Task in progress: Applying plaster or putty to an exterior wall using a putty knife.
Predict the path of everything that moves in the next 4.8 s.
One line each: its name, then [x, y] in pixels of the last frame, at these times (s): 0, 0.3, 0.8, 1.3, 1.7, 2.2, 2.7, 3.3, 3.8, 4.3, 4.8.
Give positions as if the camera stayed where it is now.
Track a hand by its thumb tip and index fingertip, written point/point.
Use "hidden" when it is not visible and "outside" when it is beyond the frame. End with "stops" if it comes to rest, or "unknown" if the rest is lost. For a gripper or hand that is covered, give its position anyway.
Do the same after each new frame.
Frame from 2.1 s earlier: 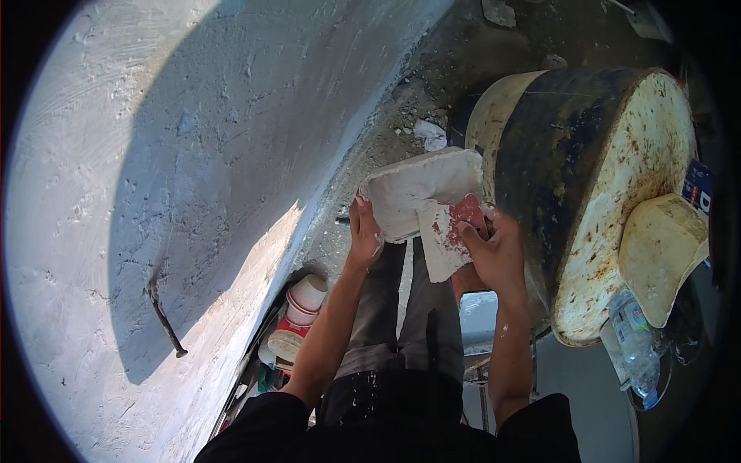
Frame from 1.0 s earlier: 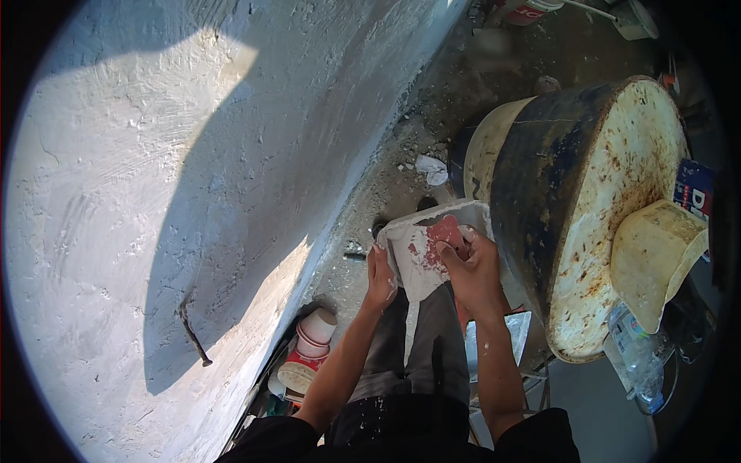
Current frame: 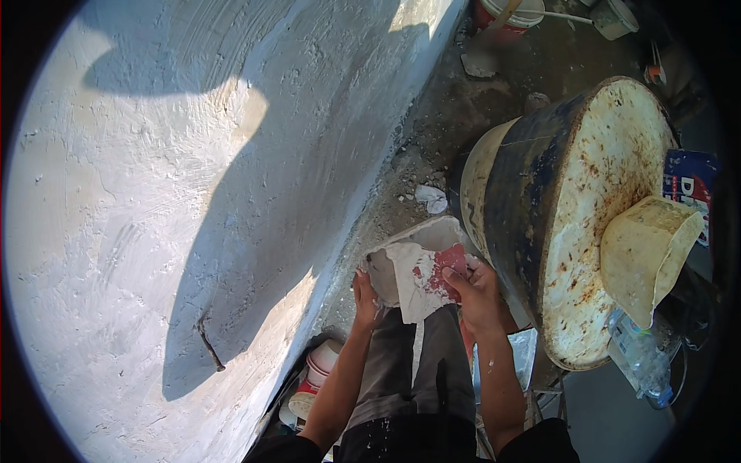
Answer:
white rectangular plaster tray: [411, 255] [407, 254] [403, 253] [388, 252] [378, 244] [369, 261] [371, 259] [367, 263] [363, 265] stops
red plaster-covered putty knife: [426, 277] [425, 271] [426, 274] [425, 264] [443, 178] [410, 74] [438, 59] [420, 72] [420, 57] [438, 70] [421, 71]
left hand: [356, 269]/[375, 256] [365, 275]/[368, 257] [348, 269]/[365, 254] [339, 268]/[348, 252] [317, 254]/[338, 237] [310, 272]/[329, 253] [309, 269]/[328, 253] [308, 272]/[329, 257] stops
right hand: [444, 270]/[442, 259] [443, 266]/[442, 256] [446, 266]/[443, 254] [442, 259]/[441, 249] [463, 181]/[462, 169] [413, 85]/[412, 74] [440, 67]/[442, 63] [426, 80]/[425, 73] [419, 64]/[420, 60] [441, 78]/[443, 72] [423, 80]/[421, 74]

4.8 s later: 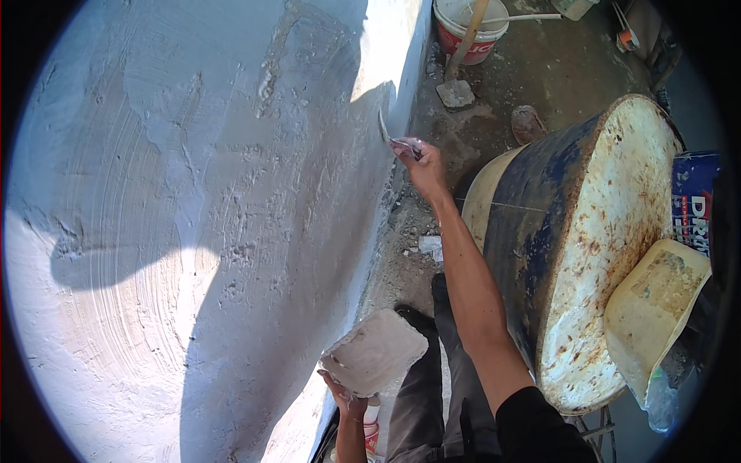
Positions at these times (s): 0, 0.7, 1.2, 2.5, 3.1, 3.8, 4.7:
white rectangular plaster tray: [374, 353] [372, 359] [374, 361] [413, 439] [424, 459] outside outside
red plaster-covered putty knife: [393, 139] [386, 142] [375, 210] outside outside outside outside
right hand: [396, 150]/[393, 142] [388, 155]/[388, 148] [385, 223]/[382, 213] outside/[453, 459] outside outside outside

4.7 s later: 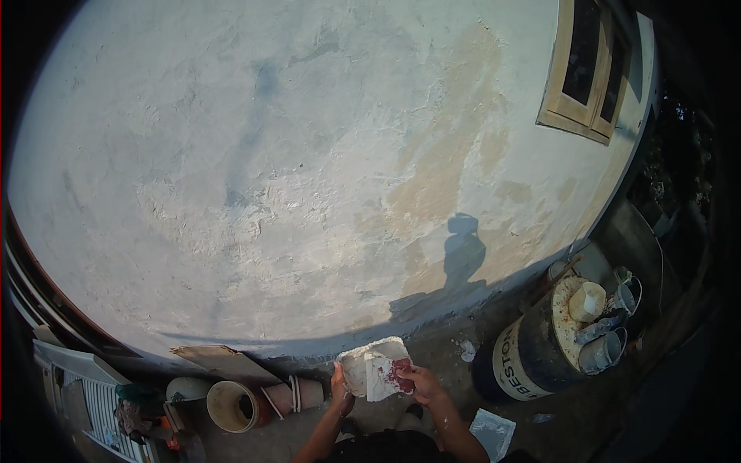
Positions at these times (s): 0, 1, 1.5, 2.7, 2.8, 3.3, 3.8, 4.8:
red plaster-covered putty knife: [387, 376] [422, 115] [438, 132] [451, 126] [456, 108] [447, 124] [491, 125] [472, 110]
right hand: [399, 371]/[393, 367] [430, 130]/[427, 124] [455, 154]/[448, 143] [459, 151]/[454, 139] [467, 125]/[467, 115] [456, 116]/[469, 107] [500, 122]/[504, 117] [486, 138]/[481, 121]

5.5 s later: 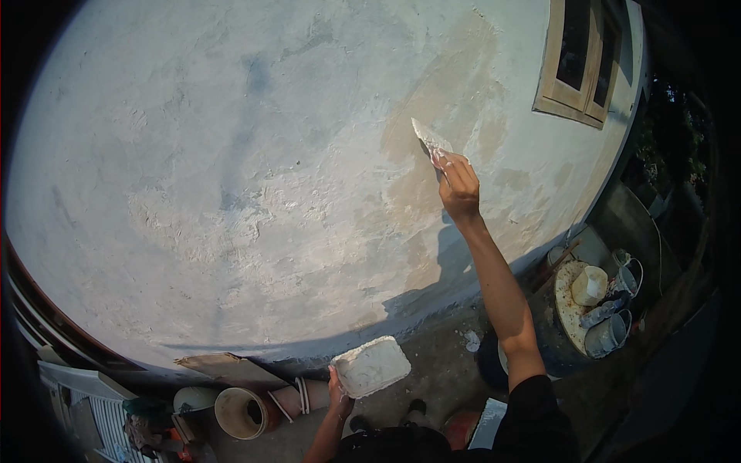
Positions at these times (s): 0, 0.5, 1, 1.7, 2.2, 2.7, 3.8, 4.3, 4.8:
white rectangular plaster tray: [370, 367] [369, 371] [391, 363] [423, 376] [438, 385] [439, 382] [434, 374] [440, 376] [416, 381]
red plaster-covered putty knife: [433, 144] [402, 205] [439, 342] [452, 380] [482, 385] [465, 394] [441, 391] [439, 385] [424, 388]
left hand: [329, 367]/[349, 360] [328, 372]/[348, 364] [350, 364]/[369, 359] [388, 376]/[402, 374] [402, 388]/[414, 384] [408, 387]/[420, 382] [402, 385]/[416, 379] [407, 385]/[420, 380] [381, 389]/[395, 382]
right hand: [442, 172]/[435, 161] [410, 228]/[403, 220] [451, 339]/[450, 333] [461, 373]/[461, 367] [490, 374]/[493, 369] [471, 386]/[467, 384] [447, 382]/[446, 380] [449, 376]/[445, 372] [434, 380]/[428, 376]

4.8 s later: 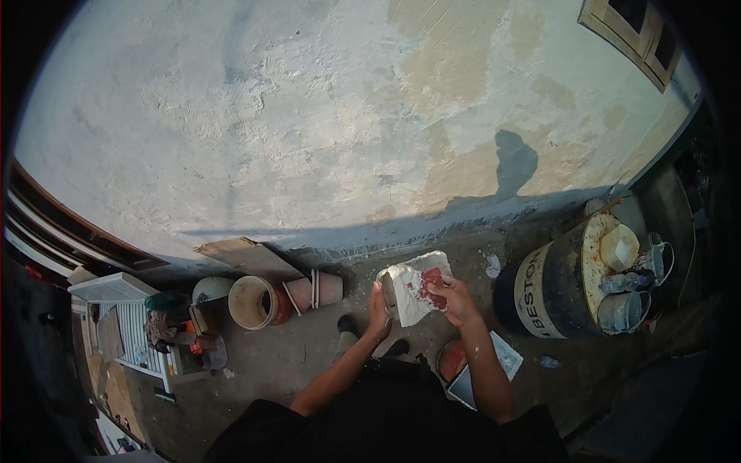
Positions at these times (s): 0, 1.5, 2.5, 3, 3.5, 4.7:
white rectangular plaster tray: [413, 284] [321, 244] [319, 252] [320, 250] stops
red plaster-covered putty knife: [417, 292] [321, 110] [313, 94] [386, 70] [367, 61] [383, 67]
left hand: [375, 284]/[392, 280] [282, 239]/[305, 235] [280, 244]/[305, 242] [281, 243]/[305, 240] stops
right hand: [429, 286]/[425, 280] [329, 133]/[324, 122] [320, 98]/[330, 92] [394, 64]/[406, 61] [368, 82]/[370, 71] [385, 90]/[387, 79]

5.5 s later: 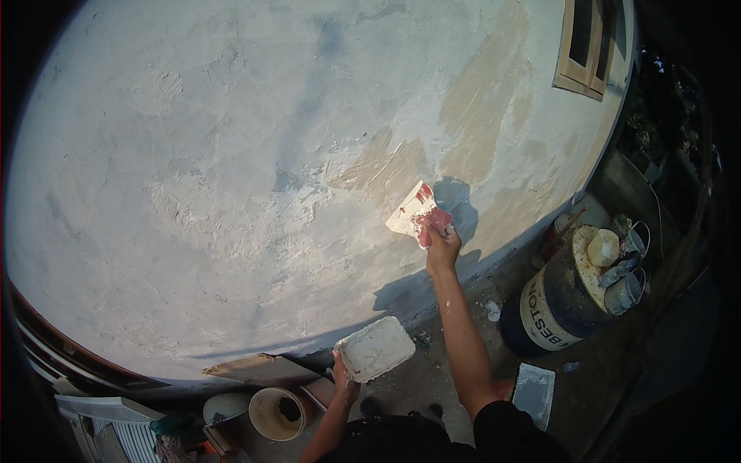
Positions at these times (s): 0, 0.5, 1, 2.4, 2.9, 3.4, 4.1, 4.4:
white rectangular plaster tray: [375, 350] [372, 349] [370, 351] [380, 349] [376, 351] [364, 354] [410, 354] [432, 361]
red plaster-covered putty knife: [419, 215] [391, 198] [342, 229] [440, 195] [358, 223] [352, 218] [439, 356] [442, 365]
left hand: [333, 352]/[355, 343] [330, 351]/[350, 342] [332, 349]/[352, 342] [338, 349]/[359, 343] [338, 349]/[359, 343] [330, 352]/[351, 345] [375, 350]/[393, 347] [396, 354]/[414, 353]
right hand: [427, 222]/[430, 215] [389, 204]/[394, 201] [348, 257]/[346, 250] [441, 214]/[444, 205] [364, 246]/[359, 237] [341, 239]/[343, 230] [452, 357]/[456, 349] [458, 369]/[457, 361]

